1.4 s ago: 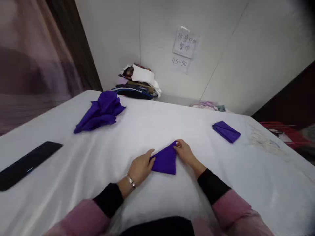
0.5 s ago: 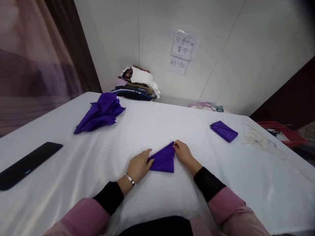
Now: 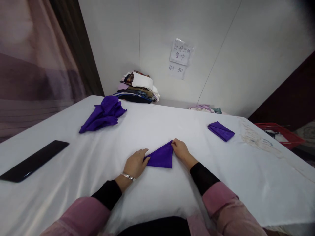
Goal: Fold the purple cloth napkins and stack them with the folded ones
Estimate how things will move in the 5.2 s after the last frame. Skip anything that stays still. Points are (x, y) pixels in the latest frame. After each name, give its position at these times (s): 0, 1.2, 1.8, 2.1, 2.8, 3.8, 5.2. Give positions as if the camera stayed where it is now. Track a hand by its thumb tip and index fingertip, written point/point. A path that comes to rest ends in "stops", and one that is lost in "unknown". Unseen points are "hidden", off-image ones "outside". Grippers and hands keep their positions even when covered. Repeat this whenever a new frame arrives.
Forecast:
left hand: (148, 157)/(148, 150) (170, 167)/(168, 154) unknown
right hand: (173, 144)/(172, 145) (174, 138)/(173, 140) (172, 140)/(172, 142) (160, 144)/(159, 137) (159, 144)/(159, 137) (155, 151)/(155, 143) (158, 145)/(155, 140)

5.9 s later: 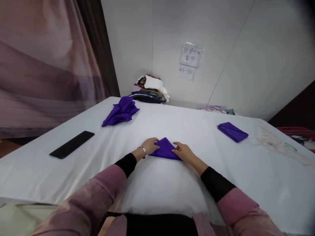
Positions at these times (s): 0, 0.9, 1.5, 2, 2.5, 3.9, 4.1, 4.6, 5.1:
left hand: (158, 147)/(160, 142) (166, 158)/(170, 148) (168, 156)/(169, 145) (160, 156)/(159, 144) (144, 157)/(145, 149) (172, 153)/(170, 141) stops
right hand: (172, 150)/(172, 143) (154, 162)/(157, 145) (167, 169)/(170, 152) (168, 170)/(171, 154) (168, 170)/(171, 154) (169, 170)/(170, 154) (169, 171)/(170, 155) (176, 176)/(176, 159) (182, 180)/(181, 163)

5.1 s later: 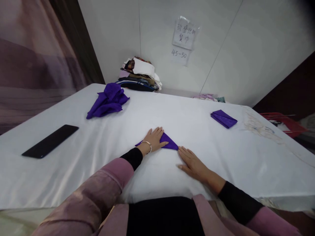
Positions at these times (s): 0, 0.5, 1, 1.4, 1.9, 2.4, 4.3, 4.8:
right hand: (180, 167)/(177, 151) (157, 135)/(160, 124) (156, 139)/(158, 126) (158, 146)/(160, 128) stops

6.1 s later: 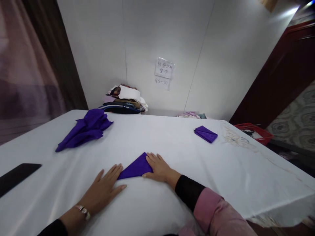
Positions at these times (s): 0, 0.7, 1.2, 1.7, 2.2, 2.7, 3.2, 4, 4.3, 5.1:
left hand: (125, 183)/(124, 166) (136, 181)/(136, 164) (138, 173)/(136, 157) (145, 175)/(144, 159) stops
right hand: (143, 177)/(146, 156) (143, 176)/(145, 155) (143, 177)/(146, 155) (143, 174)/(145, 154) (133, 171)/(135, 154) (145, 177)/(147, 157) (161, 180)/(162, 161) (142, 176)/(143, 157) (150, 179)/(151, 159) (133, 170)/(135, 152)

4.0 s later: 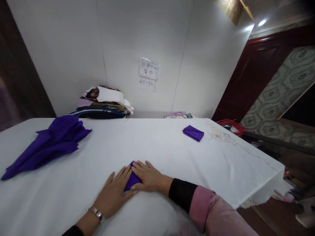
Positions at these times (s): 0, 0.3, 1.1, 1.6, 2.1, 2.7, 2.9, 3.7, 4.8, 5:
left hand: (136, 189)/(134, 170) (135, 189)/(134, 170) (135, 190)/(134, 170) (136, 190)/(133, 170) (138, 192)/(135, 171) (130, 199)/(126, 174) (105, 214)/(103, 189) (92, 205)/(99, 200) (135, 192)/(131, 173) (135, 192)/(131, 173)
right hand: (131, 191)/(132, 168) (141, 193)/(140, 169) (120, 187)/(121, 164) unknown

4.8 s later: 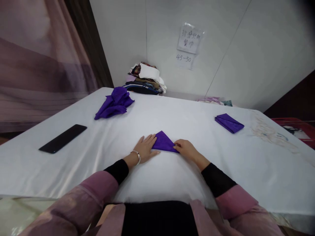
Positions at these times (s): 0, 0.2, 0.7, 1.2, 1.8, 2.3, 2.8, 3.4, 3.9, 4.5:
purple cloth napkin folded into a triangle: (160, 143) (161, 143) (160, 144) (158, 142) (158, 142) (158, 142) (158, 142) (158, 142) (161, 144) (164, 134)
left hand: (160, 151)/(158, 137) (160, 151)/(158, 138) (167, 153)/(165, 138) (174, 160)/(173, 144) (168, 159)/(170, 144) (145, 149)/(143, 138) (160, 147)/(158, 135) (162, 149)/(159, 137) (157, 140)/(156, 134) (159, 139)/(162, 141)
right hand: (174, 147)/(173, 146) (176, 148)/(175, 149) (178, 149)/(178, 151) (166, 143)/(164, 136) (156, 151)/(155, 136) (152, 152)/(153, 137) (152, 153)/(153, 135) (173, 160)/(172, 144) (174, 145)/(172, 136) (177, 133)/(173, 131)

